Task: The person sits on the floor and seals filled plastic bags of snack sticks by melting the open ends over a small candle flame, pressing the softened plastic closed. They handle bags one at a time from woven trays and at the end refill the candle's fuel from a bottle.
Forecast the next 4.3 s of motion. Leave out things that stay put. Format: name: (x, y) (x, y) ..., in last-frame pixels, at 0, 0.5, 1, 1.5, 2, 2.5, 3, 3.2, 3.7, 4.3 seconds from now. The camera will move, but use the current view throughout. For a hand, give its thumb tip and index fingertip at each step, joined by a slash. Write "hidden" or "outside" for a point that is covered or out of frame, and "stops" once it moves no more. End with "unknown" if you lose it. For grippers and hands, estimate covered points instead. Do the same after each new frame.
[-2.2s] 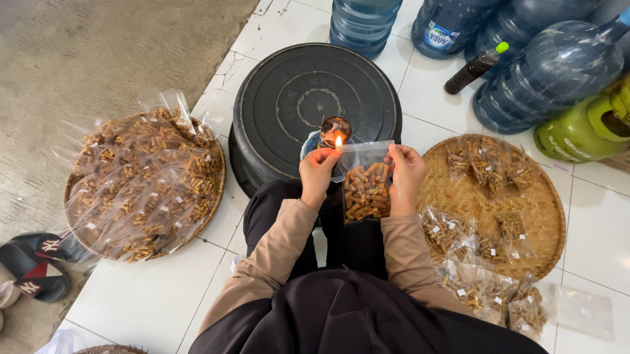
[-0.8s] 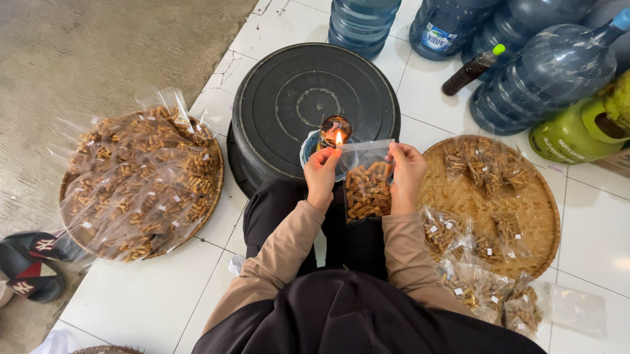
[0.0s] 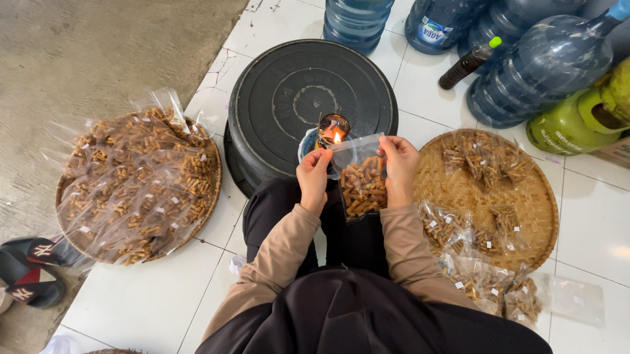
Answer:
clear plastic bag of snack sticks: (360, 179) (357, 179) (353, 178) (349, 180) (345, 184) (343, 188) (345, 184) (345, 182) (352, 180) (358, 178)
left hand: (328, 146)/(329, 144) (322, 151)/(322, 148) (316, 154)/(315, 151) (310, 160)/(310, 157) (305, 167)/(306, 163) (301, 173)/(302, 169) (302, 166)/(307, 167) (304, 162)/(309, 164) (313, 154)/(318, 155) (322, 148)/(326, 148)
right hand: (382, 134)/(383, 137) (374, 132)/(374, 135) (367, 133)/(367, 135) (358, 135)/(359, 138) (351, 139)/(351, 139) (346, 142)/(347, 144) (352, 139)/(352, 140) (356, 137)/(356, 139) (366, 133)/(366, 136) (375, 131)/(376, 133)

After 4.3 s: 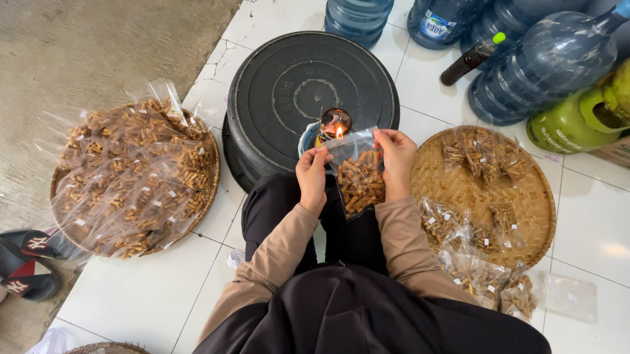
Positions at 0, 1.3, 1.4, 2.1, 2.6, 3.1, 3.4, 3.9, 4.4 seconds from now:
clear plastic bag of snack sticks: (358, 174) (366, 175) (367, 175) (365, 173) (366, 172) (373, 173) (371, 186) (381, 183) (379, 183)
left hand: (322, 143)/(326, 143) (335, 142)/(337, 143) (337, 142)/(338, 143) (332, 142)/(335, 142) (335, 136)/(339, 138) (346, 138)/(349, 139) (340, 164)/(337, 163) (352, 178)/(349, 178) (353, 176)/(349, 177)
right hand: (376, 127)/(377, 129) (386, 129)/(387, 131) (387, 128)/(388, 131) (383, 126)/(384, 130) (386, 122)/(387, 125) (398, 127)/(399, 129) (402, 149)/(403, 152) (406, 186)/(420, 165) (387, 199)/(392, 165)

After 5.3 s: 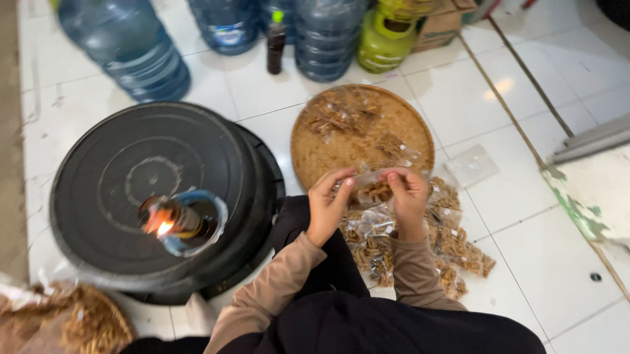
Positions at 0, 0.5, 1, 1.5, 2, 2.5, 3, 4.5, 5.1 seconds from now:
clear plastic bag of snack sticks: (370, 187) (391, 196) hidden hidden hidden hidden hidden hidden hidden
small plastic bottle of dark fuel: (276, 46) (276, 46) (276, 46) (275, 51) (277, 67) (301, 137) (274, 235) (268, 229) (263, 176)
green bottle cap: (278, 17) (278, 17) (278, 17) (277, 22) (278, 49) (306, 100) (268, 232) (218, 265) (92, 230)
left hand: (352, 179)/(355, 174) (294, 213)/(293, 217) (287, 272)/(286, 277) (235, 293)/(231, 296) (240, 283)/(232, 283) (295, 233)/(270, 218) (301, 226)/(258, 214) (261, 204)/(273, 187) (113, 194)/(129, 191)
right hand: (390, 174)/(385, 172) (380, 171)/(384, 175) (313, 117)/(313, 109) (286, 47)/(275, 6) (276, 59)/(277, 42) (310, 109)/(308, 94) (280, 226)/(270, 201) (269, 223)/(268, 183) (262, 173)/(263, 142)

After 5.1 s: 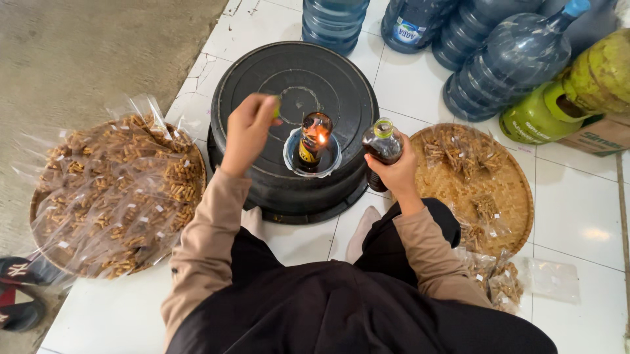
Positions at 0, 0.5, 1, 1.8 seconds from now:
small plastic bottle of dark fuel: (381, 155) (378, 145) (376, 139) (384, 131)
green bottle cap: (275, 108) (226, 132) (233, 134) (232, 135)
left hand: (274, 96)/(279, 102) (207, 116)/(236, 122) (215, 120)/(242, 126) (213, 120)/(241, 126)
right hand: (367, 155)/(386, 131) (364, 150)/(373, 121) (369, 150)/(369, 121) (377, 143)/(370, 116)

